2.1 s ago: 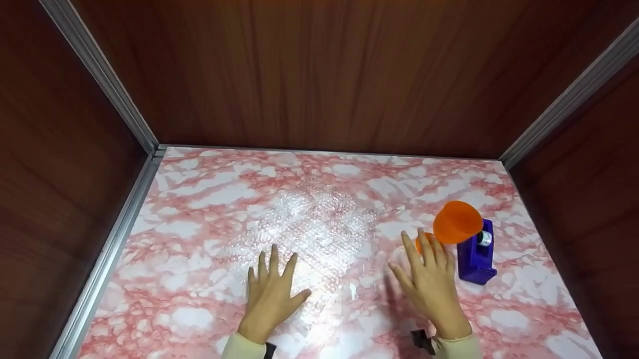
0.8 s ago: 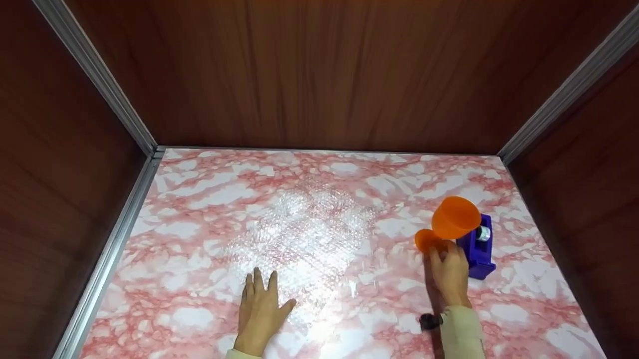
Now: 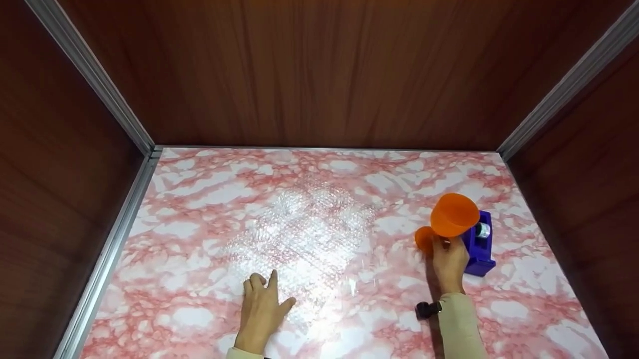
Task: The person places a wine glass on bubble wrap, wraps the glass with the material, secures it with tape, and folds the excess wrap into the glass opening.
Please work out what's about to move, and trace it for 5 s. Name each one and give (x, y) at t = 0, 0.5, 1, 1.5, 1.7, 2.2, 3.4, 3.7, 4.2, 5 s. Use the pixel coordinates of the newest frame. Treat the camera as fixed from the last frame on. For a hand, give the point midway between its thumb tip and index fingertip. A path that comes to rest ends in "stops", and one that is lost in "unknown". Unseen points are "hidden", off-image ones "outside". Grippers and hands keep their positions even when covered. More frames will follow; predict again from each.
orange plastic wine glass: (445, 223) (448, 228) (449, 235) (449, 239) (449, 243) (440, 247) (355, 248) (326, 255) (303, 261) (294, 264)
clear bubble wrap sheet: (302, 246) (307, 248) (322, 252) (338, 257) (345, 260) (356, 262) stops
left hand: (290, 284) (290, 281) (289, 278) (290, 271) (292, 268) (301, 268) (294, 275) (292, 275) (288, 274) (287, 271)
right hand: (442, 231) (446, 235) (448, 242) (448, 246) (447, 250) (440, 255) (358, 271) (332, 280) (310, 285) (300, 286)

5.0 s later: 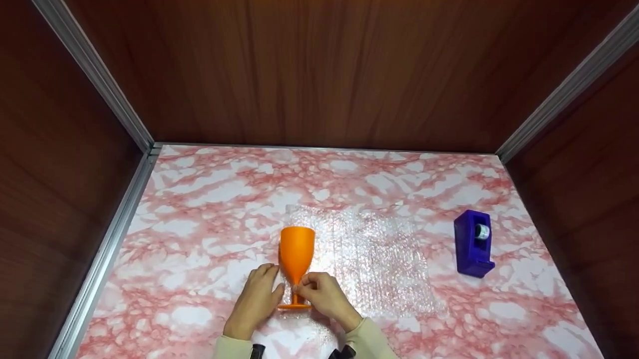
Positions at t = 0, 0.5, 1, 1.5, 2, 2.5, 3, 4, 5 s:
orange plastic wine glass: (296, 263) (297, 263) (298, 263) (299, 264) (300, 264) (304, 263) (305, 263) (309, 264) (315, 263)
left hand: (288, 270) (291, 251) (293, 249) (294, 247) (296, 246) (303, 248) (305, 247) (297, 247) (306, 248)
right hand: (300, 286) (302, 286) (303, 287) (306, 278) (313, 260) (320, 257) (319, 259) (329, 258) (331, 259)

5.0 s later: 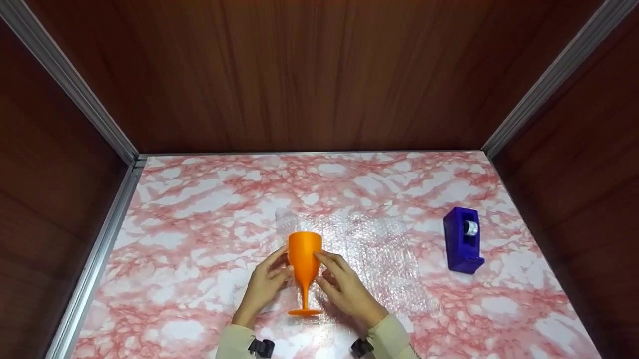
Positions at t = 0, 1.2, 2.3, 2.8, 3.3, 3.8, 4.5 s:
left hand: (296, 253) (298, 250) (307, 250) (305, 250) (311, 249) stops

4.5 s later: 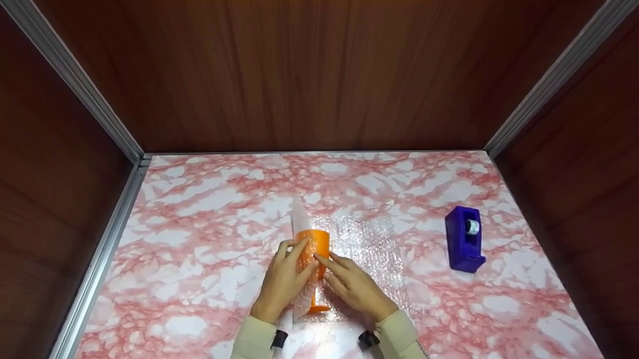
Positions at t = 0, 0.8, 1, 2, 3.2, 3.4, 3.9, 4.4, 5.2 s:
right hand: (326, 262) (336, 260) (336, 259) (339, 262) (339, 258) stops

